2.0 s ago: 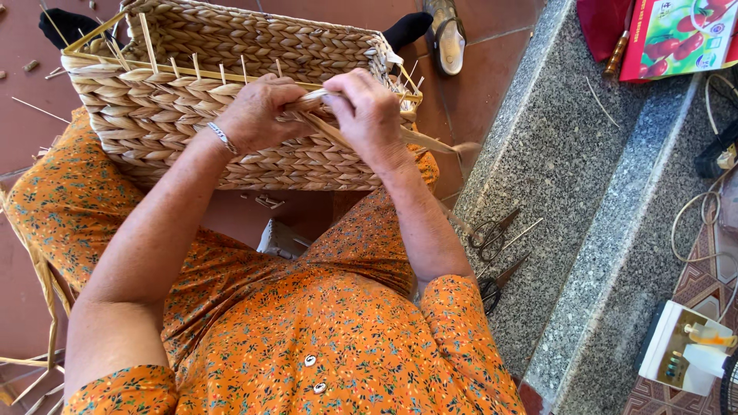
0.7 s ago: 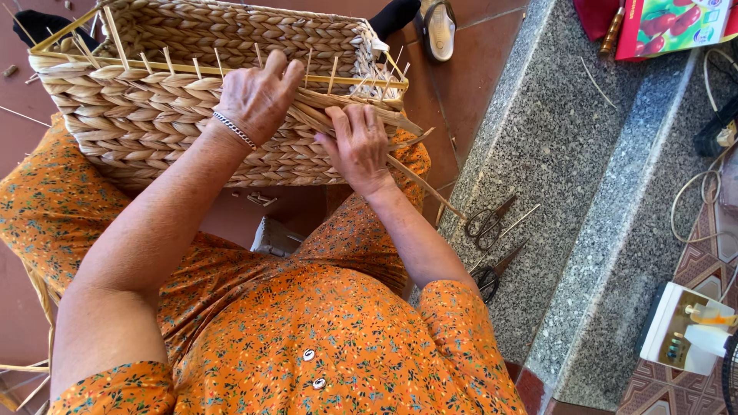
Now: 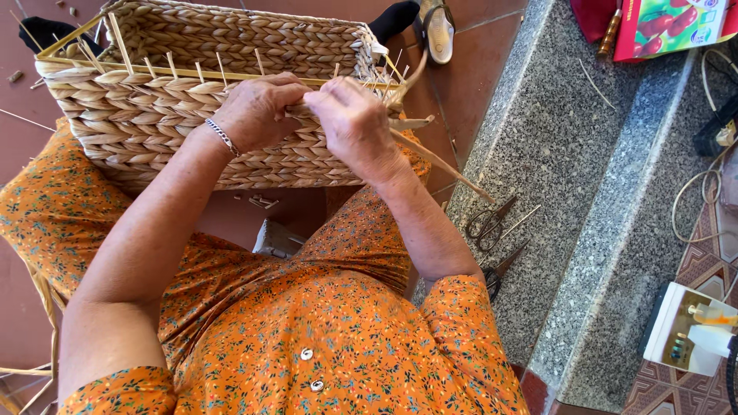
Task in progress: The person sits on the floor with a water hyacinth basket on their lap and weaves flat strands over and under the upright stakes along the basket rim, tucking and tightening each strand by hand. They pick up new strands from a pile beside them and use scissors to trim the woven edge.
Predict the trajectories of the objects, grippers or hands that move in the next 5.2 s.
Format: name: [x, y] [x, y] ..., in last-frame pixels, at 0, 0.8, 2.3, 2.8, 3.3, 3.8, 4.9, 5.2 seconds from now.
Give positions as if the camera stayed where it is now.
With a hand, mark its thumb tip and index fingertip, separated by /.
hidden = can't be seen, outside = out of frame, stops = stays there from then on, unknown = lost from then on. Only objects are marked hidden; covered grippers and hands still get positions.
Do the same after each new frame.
flat water hyacinth weaving strands: [398, 129] [396, 121] [342, 118] [347, 106] [340, 115] [341, 108] [357, 112] [352, 100]
left hand: [296, 128]/[309, 100] [294, 116]/[290, 114] [307, 93]/[325, 81] [331, 105]/[320, 96] [308, 113]/[308, 110] [321, 84]/[320, 54] [318, 109]/[350, 91] [329, 106]/[346, 90]
right hand: [314, 103]/[312, 95] [309, 87]/[332, 92] [353, 129]/[361, 120] [358, 85]/[367, 81] [329, 90]/[363, 89] [353, 107]/[371, 106] [366, 127]/[374, 119] [358, 100]/[364, 94]

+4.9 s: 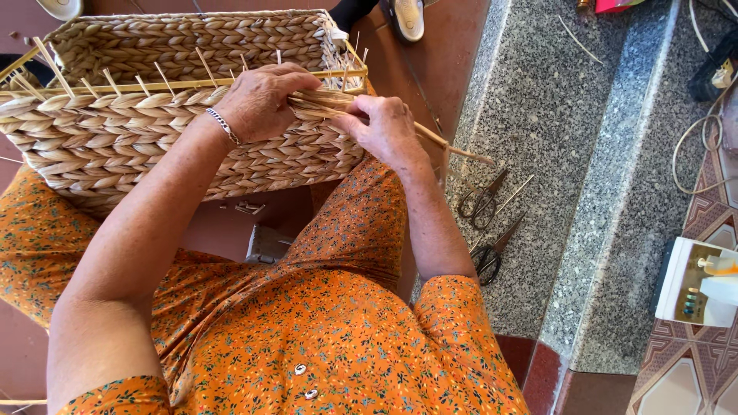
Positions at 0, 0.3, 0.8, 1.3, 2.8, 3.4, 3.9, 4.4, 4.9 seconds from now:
woven water hyacinth basket: [184, 110] [184, 107] [184, 108] [189, 107] [194, 109] [190, 110] [198, 105] stops
flat water hyacinth weaving strands: [325, 104] [316, 93] [326, 97] [318, 110] [338, 101] [338, 87] [331, 102] [348, 98] [355, 99]
left hand: [285, 106]/[314, 83] [296, 101]/[310, 82] [311, 102]/[312, 66] [301, 111]/[292, 109] [305, 76]/[324, 68] [326, 100]/[325, 64] [313, 96]/[309, 93] [310, 81]/[322, 63] [324, 81]/[338, 69]
right hand: [336, 118]/[344, 109] [319, 92]/[325, 85] [336, 86]/[341, 83] [306, 82]/[330, 81] [353, 115]/[360, 103] [349, 73]/[353, 68] [327, 86]/[356, 89] [358, 98]/[376, 92] [351, 125]/[361, 112]

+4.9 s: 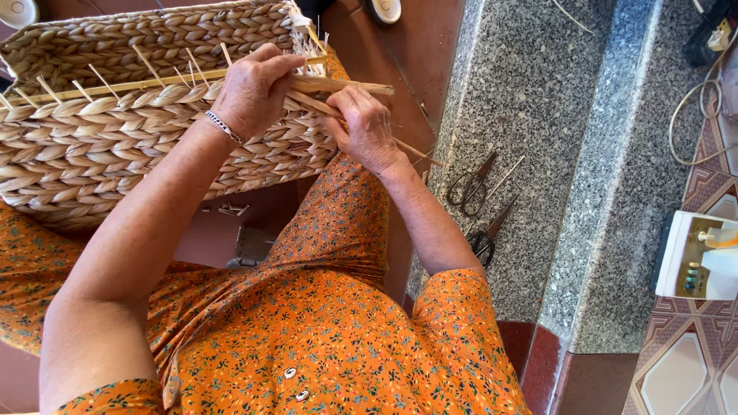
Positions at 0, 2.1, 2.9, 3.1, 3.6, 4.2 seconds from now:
woven water hyacinth basket: [164, 111] [158, 125] [151, 110] [133, 115] [150, 100] [142, 87]
flat water hyacinth weaving strands: [325, 92] [324, 94] [304, 102] [311, 104] [344, 116] [288, 102]
left hand: [289, 75]/[302, 61] outside [51, 62]/[41, 43] [234, 95]/[229, 72] [278, 79]/[278, 77] [267, 74]/[265, 69]
right hand: [325, 119]/[333, 105] [334, 78]/[338, 73] [312, 82]/[317, 81] [323, 95]/[341, 85] [407, 143]/[409, 140] [292, 108]/[292, 89]

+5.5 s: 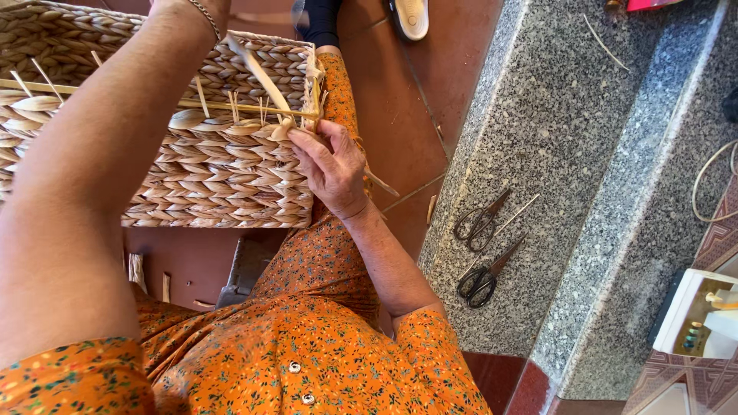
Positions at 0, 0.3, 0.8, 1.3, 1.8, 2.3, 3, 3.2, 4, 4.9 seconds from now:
woven water hyacinth basket: [184, 133] [175, 132] [183, 139] [179, 145] [153, 129] [143, 126] [151, 126] [153, 129] [151, 128] [198, 144]
flat water hyacinth weaving strands: [268, 86] [294, 92] [305, 103] [324, 160] [323, 156] [341, 153] [355, 155] [354, 158] [325, 111] [178, 116]
left hand: [231, 77]/[225, 68] [280, 105]/[278, 98] [300, 116]/[286, 110] [303, 80]/[294, 74] [301, 129]/[303, 108] [309, 122]/[294, 115] [315, 117]/[304, 122] [317, 117]/[303, 126] [325, 119]/[302, 126] [17, 140]/[25, 134]
right hand: [293, 145]/[293, 130] [301, 145]/[304, 134] [323, 127]/[319, 114] [328, 131]/[329, 130] [331, 134]/[334, 127] [348, 146]/[366, 146] [386, 160]/[396, 155] [382, 145]/[368, 143] [327, 100]/[327, 92] [324, 86]/[337, 38]

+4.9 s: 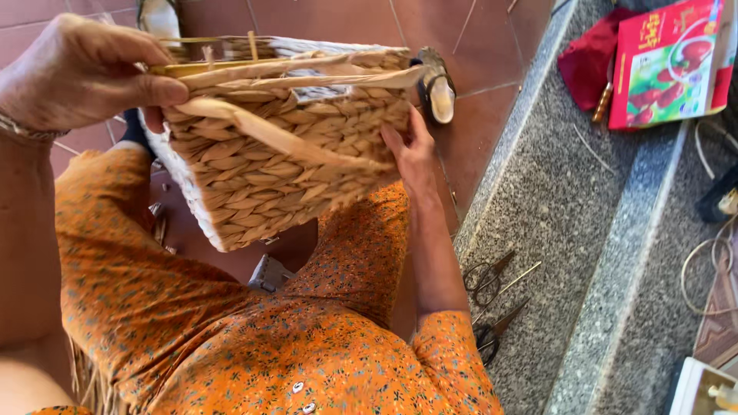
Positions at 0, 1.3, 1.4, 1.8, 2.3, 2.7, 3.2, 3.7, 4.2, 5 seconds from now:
woven water hyacinth basket: [283, 138] [269, 195] [270, 193] [279, 180] [283, 169] [270, 170] [289, 170] [282, 174] [285, 175] [293, 170]
flat water hyacinth weaving strands: [283, 110] [225, 182] [222, 181] [247, 180] [256, 196] [250, 186] [261, 161] [269, 163] [266, 156] [286, 171]
left hand: [181, 95]/[183, 95] [220, 188]/[212, 147] [229, 187]/[214, 154] [215, 165]/[206, 155] [217, 153]/[202, 145] [223, 148]/[234, 139] [226, 147]/[236, 130] [241, 157]/[250, 131] [248, 169]/[239, 146] [243, 132]/[239, 133]
right hand: [381, 121]/[394, 94] [240, 164]/[218, 154] [226, 150]/[206, 142] [256, 162]/[264, 150] [273, 190]/[292, 188] [264, 211]/[277, 196] [289, 154]/[304, 151] [292, 157]/[305, 152] [285, 148]/[298, 136] [313, 172]/[332, 176]

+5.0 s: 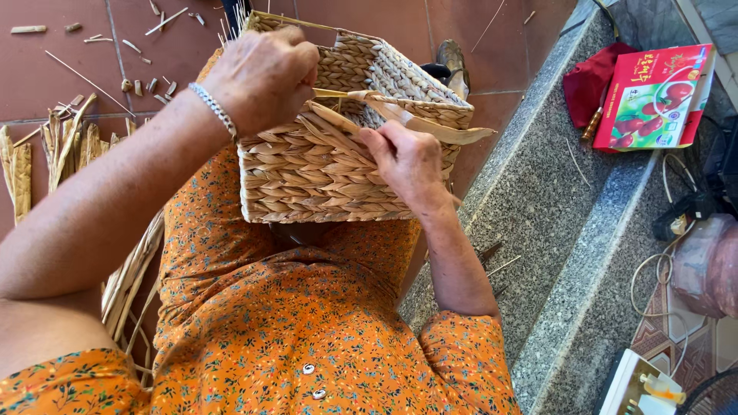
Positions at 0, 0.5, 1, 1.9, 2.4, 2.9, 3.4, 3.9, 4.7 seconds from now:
flat water hyacinth weaving strands: [337, 127] [339, 126] [337, 126] [315, 129] [313, 130] [320, 128] [329, 112] [349, 126] [353, 129]
left hand: [304, 81]/[300, 81] [307, 100]/[308, 93] [312, 107]/[311, 102] [310, 75]/[324, 89] [319, 116]/[334, 121] [319, 88]/[306, 93] [330, 89]/[309, 103] [345, 118]/[354, 112] [346, 94]/[369, 54]
right hand: [362, 132]/[376, 140] [359, 161]/[366, 144] [359, 132]/[361, 122] [341, 132]/[332, 125] [343, 131]/[333, 114] [332, 136]/[331, 127] [326, 138]/[320, 119] [341, 139]/[338, 131] [350, 147]/[365, 127]

